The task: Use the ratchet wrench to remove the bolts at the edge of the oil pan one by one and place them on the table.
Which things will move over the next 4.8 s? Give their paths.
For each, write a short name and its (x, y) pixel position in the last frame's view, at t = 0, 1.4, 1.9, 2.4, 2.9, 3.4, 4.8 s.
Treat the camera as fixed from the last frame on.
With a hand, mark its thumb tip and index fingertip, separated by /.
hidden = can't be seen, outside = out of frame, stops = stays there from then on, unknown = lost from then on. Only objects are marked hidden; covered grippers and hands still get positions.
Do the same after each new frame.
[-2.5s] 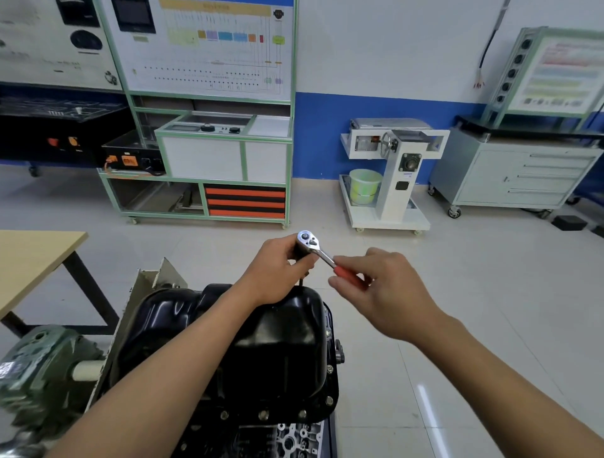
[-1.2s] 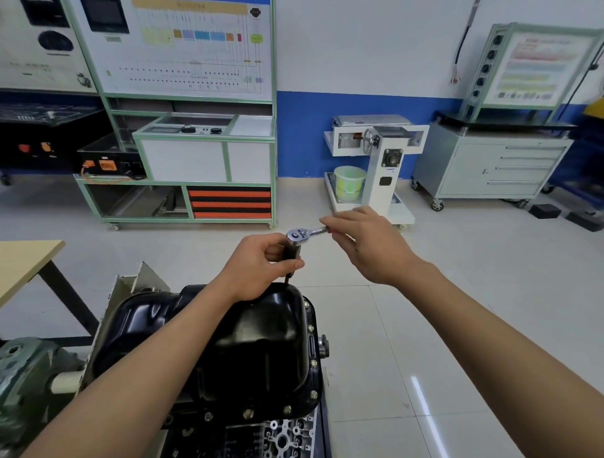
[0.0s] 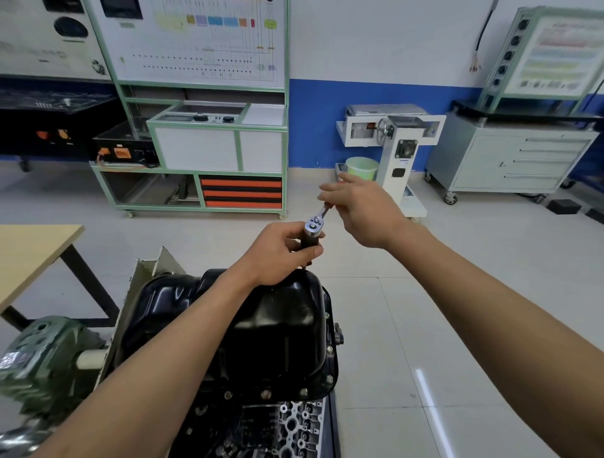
red-handled ratchet wrench with socket extension: (324, 212) (332, 214) (335, 232) (326, 248) (332, 210) (341, 226) (337, 216)
left hand: (316, 249)/(320, 240) (319, 251)/(318, 239) (315, 241)/(318, 225) (316, 243)/(319, 227) (318, 249)/(317, 230) (316, 250)/(317, 230) (315, 247)/(321, 237)
right hand: (341, 203)/(319, 199) (355, 218)/(331, 205) (346, 242)/(359, 251) (329, 263)/(341, 271) (362, 230)/(333, 186) (357, 228)/(361, 231) (353, 215)/(347, 215)

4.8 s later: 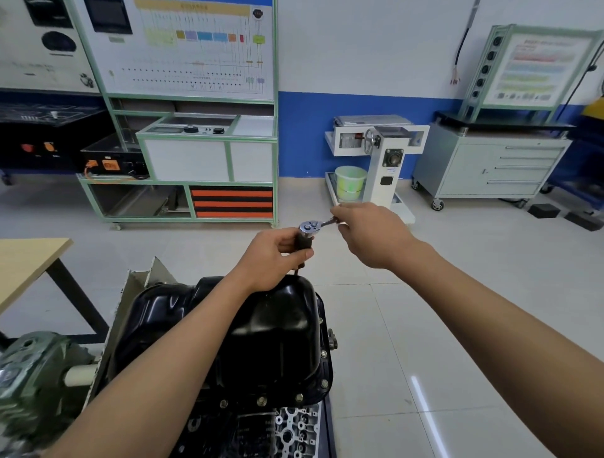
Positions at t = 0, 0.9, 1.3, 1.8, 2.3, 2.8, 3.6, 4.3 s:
red-handled ratchet wrench with socket extension: (328, 223) (327, 256) (324, 223) (335, 231) (309, 263) (327, 250) (331, 240) (324, 255)
right hand: (343, 221)/(338, 221) (327, 270)/(350, 277) (346, 225)/(323, 216) (347, 233)/(353, 238) (296, 278)/(340, 287) (336, 258)/(333, 259) (334, 243)/(334, 241) (322, 266)/(325, 264)

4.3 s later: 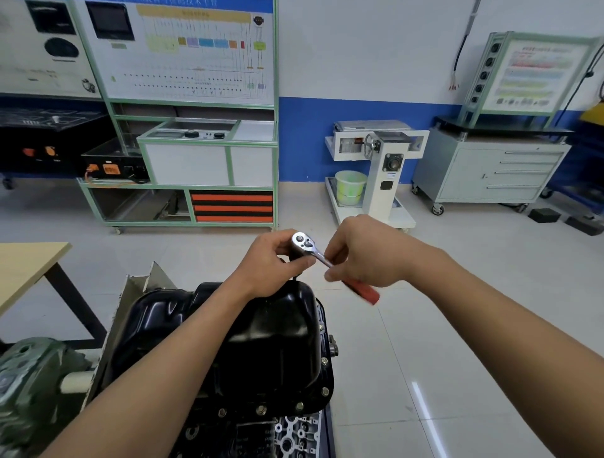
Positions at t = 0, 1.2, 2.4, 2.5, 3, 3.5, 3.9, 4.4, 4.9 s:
red-handled ratchet wrench with socket extension: (325, 261) (321, 264) (330, 230) (331, 235) (310, 273) (327, 258) (326, 232) (326, 232) (310, 261)
left hand: (314, 256)/(315, 248) (314, 258)/(301, 250) (314, 261)/(309, 247) (313, 260)/(300, 249) (313, 263)/(291, 252) (312, 259)/(313, 254) (310, 258)/(311, 254) (307, 254)/(306, 254) (305, 254)/(307, 250)
right hand: (322, 272)/(325, 270) (316, 278)/(321, 270) (341, 229)/(348, 235) (343, 236)/(352, 243) (300, 292)/(345, 296) (333, 274)/(328, 266) (345, 226)/(327, 227) (333, 245)/(326, 232) (298, 278)/(312, 276)

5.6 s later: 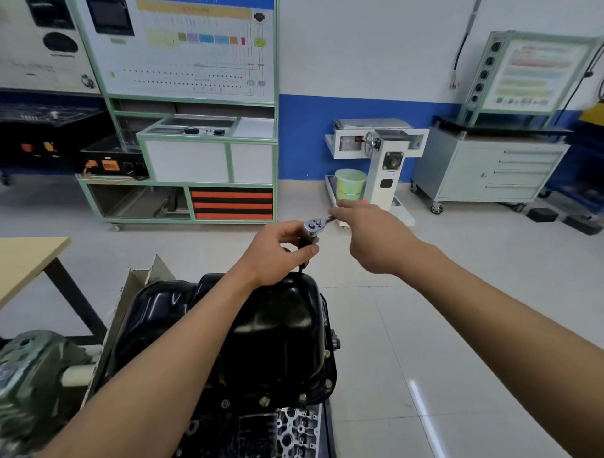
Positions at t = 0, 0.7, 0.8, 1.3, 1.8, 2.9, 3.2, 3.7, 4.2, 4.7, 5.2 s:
red-handled ratchet wrench with socket extension: (328, 220) (317, 257) (319, 256) (328, 222) (336, 229) (326, 223) (321, 214) (329, 236) (320, 252) (326, 223) (327, 218)
right hand: (362, 235)/(329, 215) (308, 269)/(326, 274) (311, 270)/(328, 275) (357, 226)/(329, 219) (348, 233)/(341, 234) (342, 228)/(327, 214) (348, 232)/(316, 199) (329, 236)/(352, 256) (308, 263)/(333, 278) (345, 216)/(331, 220) (345, 217)/(324, 211)

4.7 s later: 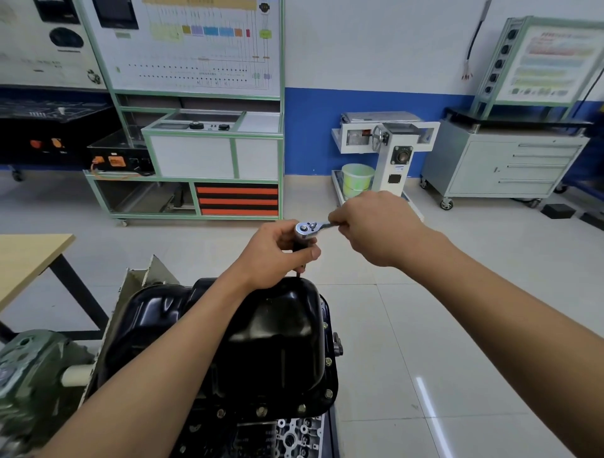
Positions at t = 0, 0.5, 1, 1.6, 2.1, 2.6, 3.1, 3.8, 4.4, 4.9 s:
red-handled ratchet wrench with socket extension: (327, 225) (328, 220) (331, 248) (331, 249) (318, 215) (334, 241) (326, 255) (314, 217) (322, 261) (312, 218)
left hand: (316, 251)/(313, 247) (317, 248)/(320, 241) (316, 245)/(323, 241) (319, 251)/(322, 244) (319, 251)/(320, 244) (319, 247)/(324, 241) (316, 250)/(320, 243) (319, 256)/(318, 249) (312, 260)/(319, 251) (319, 262)/(320, 254)
right hand: (347, 217)/(333, 222) (347, 219)/(326, 212) (330, 259)/(346, 262) (332, 262)/(352, 267) (347, 225)/(308, 200) (338, 249)/(336, 241) (315, 264)/(303, 253) (331, 224)/(301, 217) (307, 254)/(317, 255) (334, 229)/(297, 226)

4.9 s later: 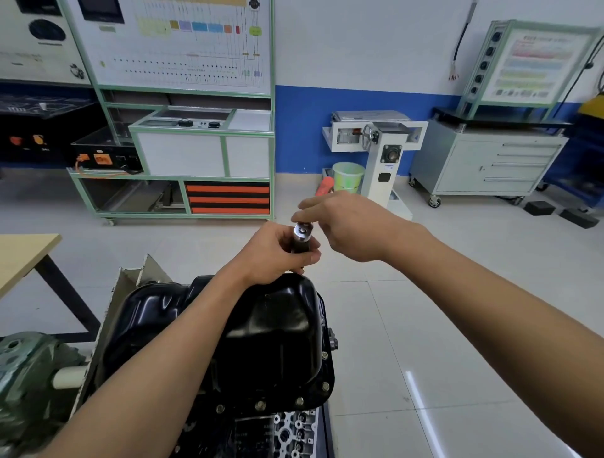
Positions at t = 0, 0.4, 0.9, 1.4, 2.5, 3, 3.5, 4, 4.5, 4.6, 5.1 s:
red-handled ratchet wrench with socket extension: (309, 215) (315, 215) (326, 253) (319, 218) (326, 259) (319, 218) (318, 225) (319, 262) (316, 223) (309, 214) (318, 226)
left hand: (315, 258)/(316, 251) (310, 249)/(320, 246) (307, 244)/(315, 248) (317, 260)/(318, 252) (311, 245)/(316, 245) (316, 261)/(322, 249) (317, 258)/(320, 249) (315, 249)/(315, 249) (317, 258)/(316, 249) stops
right hand: (330, 226)/(294, 223) (310, 233)/(314, 231) (294, 227)/(322, 234) (322, 235)/(313, 226) (290, 232)/(323, 237) (323, 231)/(304, 231) (315, 236)/(313, 234) (293, 235)/(313, 250) (320, 233)/(302, 230) (320, 236)/(297, 238) (314, 241)/(307, 234)

